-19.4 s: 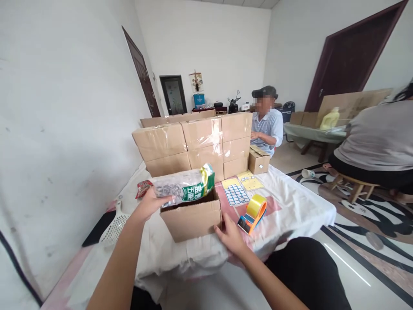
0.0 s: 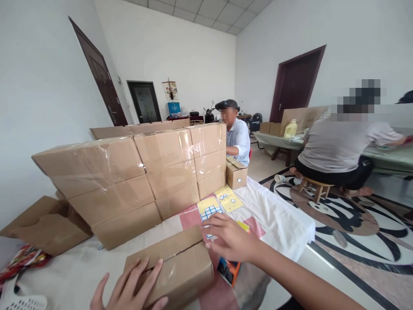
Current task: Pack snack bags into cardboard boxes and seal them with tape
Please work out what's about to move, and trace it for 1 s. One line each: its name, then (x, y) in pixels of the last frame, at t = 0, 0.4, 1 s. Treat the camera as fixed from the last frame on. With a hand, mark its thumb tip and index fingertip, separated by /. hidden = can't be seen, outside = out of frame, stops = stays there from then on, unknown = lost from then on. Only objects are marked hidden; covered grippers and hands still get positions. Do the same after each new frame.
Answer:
small brown cardboard box: (169, 269) (169, 274) (170, 283)
right hand: (208, 243)/(202, 240) (245, 240)/(248, 247) (232, 255)/(233, 247)

